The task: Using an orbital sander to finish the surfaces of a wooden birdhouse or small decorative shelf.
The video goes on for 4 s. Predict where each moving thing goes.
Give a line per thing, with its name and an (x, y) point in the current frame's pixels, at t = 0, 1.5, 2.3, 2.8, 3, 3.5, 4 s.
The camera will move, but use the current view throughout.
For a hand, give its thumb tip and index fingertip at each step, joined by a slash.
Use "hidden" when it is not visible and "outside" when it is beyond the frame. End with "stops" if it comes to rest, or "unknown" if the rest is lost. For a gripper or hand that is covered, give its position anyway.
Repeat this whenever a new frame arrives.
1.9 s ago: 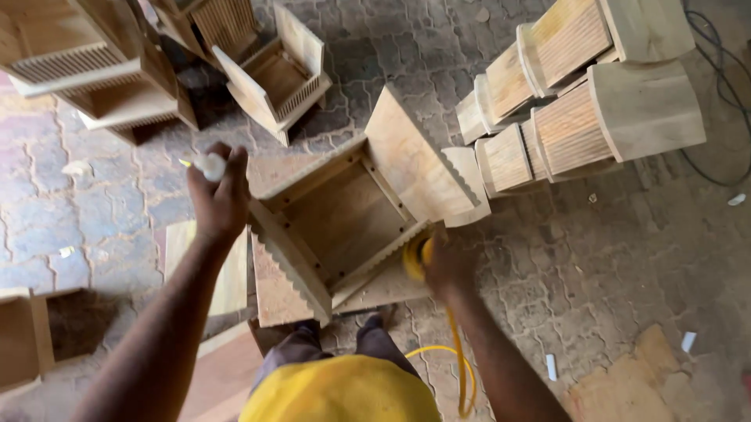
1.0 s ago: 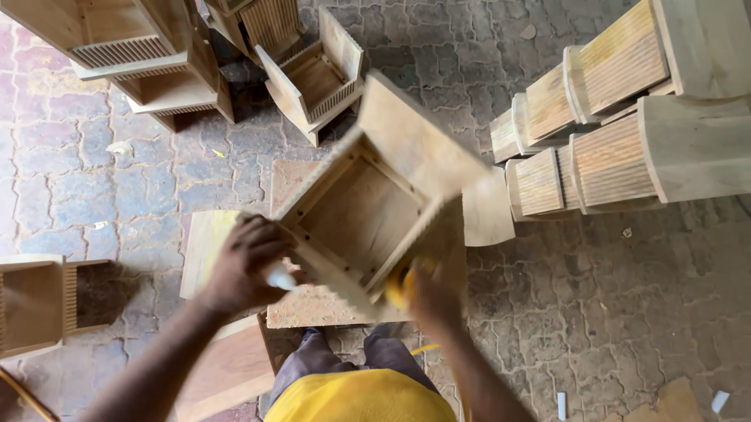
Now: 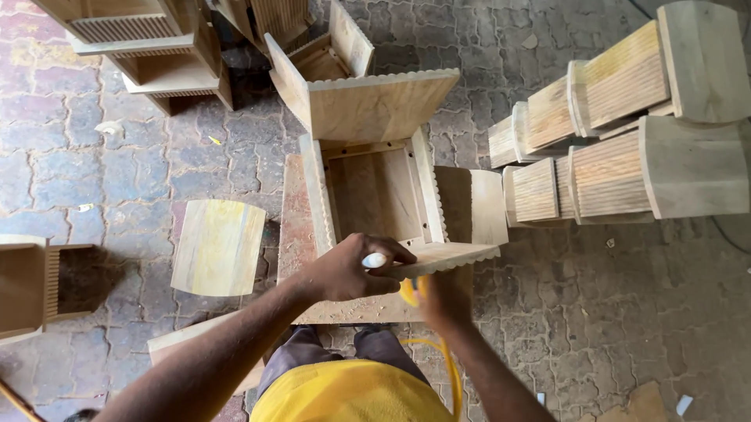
fluted wooden shelf unit: (375, 182) (436, 207) (422, 193) (409, 184) (405, 183) (422, 249) (416, 234)
yellow orbital sander with hose: (415, 290) (471, 286) (370, 291) (444, 292) (511, 308) (525, 274) (499, 314)
small white glue bottle: (374, 260) (340, 214) (371, 249) (339, 220) (326, 208) (322, 353) (342, 323)
left hand: (396, 291)/(403, 268) (349, 241)/(359, 205) (385, 271)/(396, 257) (327, 215)/(330, 208) (348, 200)/(349, 207) (339, 361)/(329, 341) (356, 318)/(344, 313)
right hand: (415, 294)/(424, 267) (468, 289)/(493, 264) (372, 295)/(384, 265) (437, 302)/(456, 275) (503, 319)/(534, 292) (525, 299)/(547, 254) (498, 337)/(517, 286)

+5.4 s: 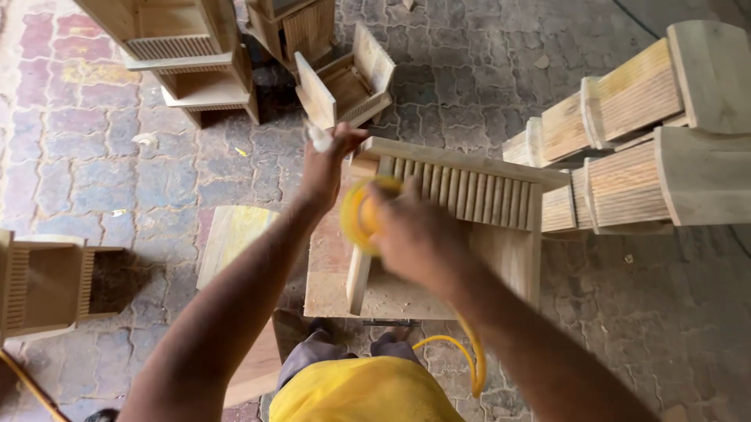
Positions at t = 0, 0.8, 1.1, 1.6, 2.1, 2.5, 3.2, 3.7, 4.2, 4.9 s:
fluted wooden shelf unit: (458, 217) (442, 215) (434, 210) (429, 216) (437, 216) (432, 213) (432, 208) (446, 204) (442, 212) (442, 212)
yellow orbital sander with hose: (371, 216) (510, 158) (398, 122) (497, 164) (504, 166) (379, 137) (442, 141) (531, 220) (539, 227) (480, 203)
small white glue bottle: (319, 138) (334, 153) (339, 147) (325, 149) (328, 146) (336, 145) (330, 139) (319, 142) (304, 162) (362, 207)
left hand: (346, 134)/(356, 138) (376, 155)/(351, 158) (377, 157)/(356, 155) (373, 155)/(340, 157) (376, 156)/(343, 157) (375, 148)/(361, 142) (376, 147)/(345, 149) (367, 148)/(342, 146) (318, 160)/(322, 170) (376, 213)/(365, 209)
right hand: (384, 246)/(375, 195) (497, 152)/(521, 132) (380, 115)/(391, 95) (495, 170)/(513, 127) (500, 169)/(520, 134) (378, 147)/(390, 99) (437, 148)/(456, 110) (526, 233)/(554, 199) (534, 239)/(557, 202) (474, 221)/(500, 172)

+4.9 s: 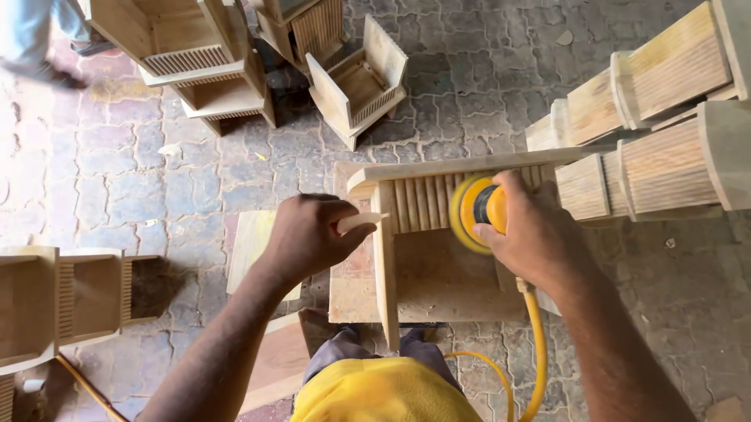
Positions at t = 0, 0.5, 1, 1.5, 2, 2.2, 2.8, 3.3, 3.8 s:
fluted wooden shelf unit: (446, 223) (446, 223) (446, 223) (461, 217) (455, 214) (453, 215) (439, 227) (457, 215) (451, 203)
yellow orbital sander with hose: (482, 211) (496, 204) (496, 203) (375, 230) (377, 230) (388, 235) (545, 261) (380, 270) (369, 222)
small white glue bottle: (356, 222) (354, 199) (363, 234) (309, 176) (320, 188) (316, 187) (315, 196) (475, 105) (485, 101)
left hand: (371, 228)/(359, 223) (367, 207)/(350, 200) (368, 241)/(348, 241) (326, 182)/(326, 180) (357, 191)/(330, 198) (354, 190)/(328, 197) (350, 186)/(327, 198) (450, 107)/(444, 104) (455, 99)/(469, 89)
right hand: (476, 231)/(503, 176) (486, 222)/(521, 171) (489, 221)/(521, 173) (381, 254)/(399, 201) (380, 259)/(393, 205) (389, 263)/(399, 206) (536, 283)/(560, 237) (393, 282)/(398, 252) (342, 250)/(347, 210)

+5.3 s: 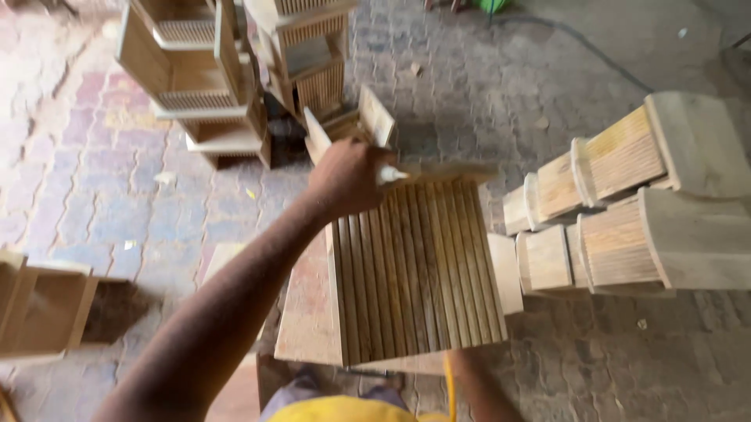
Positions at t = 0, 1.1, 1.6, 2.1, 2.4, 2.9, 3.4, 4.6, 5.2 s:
fluted wooden shelf unit: (413, 264) (426, 275) (415, 242) (427, 238) (426, 241) (397, 241) (394, 264) (404, 264) (408, 254)
yellow orbital sander with hose: hidden (361, 222) (453, 211) (363, 227) (333, 260) (441, 248) (471, 242) (300, 141) (479, 225)
small white glue bottle: (391, 175) (324, 191) (303, 176) (303, 171) (303, 175) (296, 178) (299, 200) (338, 250) (318, 245)
left hand: (397, 177)/(401, 165) (314, 166)/(320, 190) (341, 170)/(312, 186) (338, 173)/(315, 182) (340, 175)/(316, 184) (335, 177)/(319, 170) (334, 197)/(327, 193) (354, 247)/(348, 251) (350, 247)/(337, 252)
right hand: (386, 359)/(409, 323) (370, 249)/(370, 193) (447, 232)/(465, 190) (363, 272)/(368, 223) (332, 305)/(328, 256) (440, 283)/(448, 222) (473, 272)/(478, 208) (302, 157)/(277, 111) (468, 254)/(480, 208)

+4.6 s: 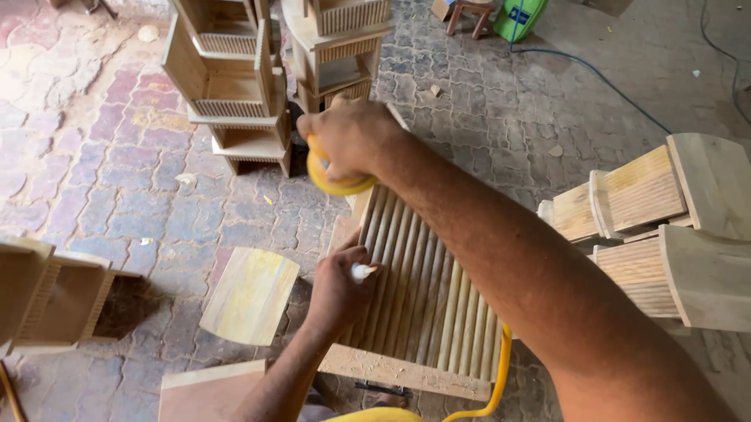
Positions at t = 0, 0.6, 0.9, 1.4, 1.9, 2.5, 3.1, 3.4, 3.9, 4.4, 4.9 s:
fluted wooden shelf unit: (422, 287) (426, 277) (432, 271) (406, 260) (403, 265) (406, 266) (405, 265) (412, 261) (431, 252) (441, 264) (414, 254)
yellow orbital sander with hose: (334, 164) (503, 255) (508, 343) (511, 344) (484, 261) (488, 316) (493, 273) (415, 252) (357, 234) (362, 258) (536, 223)
small white glue bottle: (361, 271) (341, 264) (339, 262) (444, 296) (332, 301) (333, 298) (331, 298) (338, 308) (318, 245) (317, 242) (338, 259)
left hand: (377, 268)/(371, 272) (372, 268)/(359, 273) (388, 270)/(367, 274) (442, 290)/(448, 282) (334, 300)/(334, 286) (335, 299)/(340, 284) (334, 299)/(336, 292) (340, 307)/(339, 300) (341, 227)/(360, 213) (343, 234)/(359, 229) (347, 246)/(338, 250)
right hand: (336, 180)/(315, 135) (492, 283)/(504, 239) (494, 366)/(512, 315) (513, 350)/(536, 308) (483, 283)/(499, 239) (488, 340)/(500, 291) (489, 298)/(517, 259) (415, 270)/(441, 212) (351, 281)/(351, 258) (350, 284)/(355, 263) (520, 226)/(550, 190)

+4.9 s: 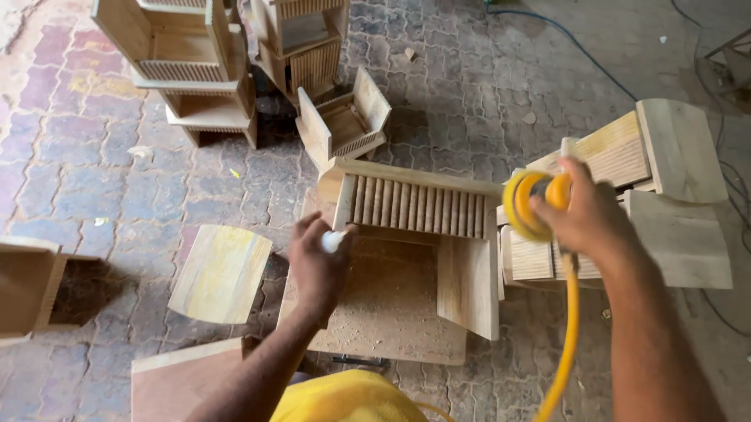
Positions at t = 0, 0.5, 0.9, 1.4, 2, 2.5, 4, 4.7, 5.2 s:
fluted wooden shelf unit: (411, 234) (430, 230) (425, 242) (431, 245) (432, 242) (429, 241) (418, 239) (417, 232) (435, 228)
yellow orbital sander with hose: (536, 202) (327, 155) (482, 189) (374, 156) (499, 193) (501, 254) (501, 235) (502, 235) (429, 217)
small white glue bottle: (332, 240) (349, 257) (354, 262) (368, 255) (360, 258) (468, 202) (471, 187) (476, 185) (355, 204)
left hand: (342, 227)/(332, 231) (349, 260)/(346, 250) (359, 260)/(363, 245) (368, 259)/(374, 242) (369, 250)/(364, 249) (464, 221)/(448, 222) (469, 195)/(458, 201) (471, 196)/(458, 200) (367, 204)/(353, 206)
right hand: (521, 206)/(550, 168) (329, 157)/(345, 114) (482, 189)/(504, 166) (371, 158)/(382, 129) (491, 196)/(510, 167) (495, 267)/(519, 237) (498, 248)/(524, 214) (498, 253)/(520, 224) (425, 232)/(449, 196)

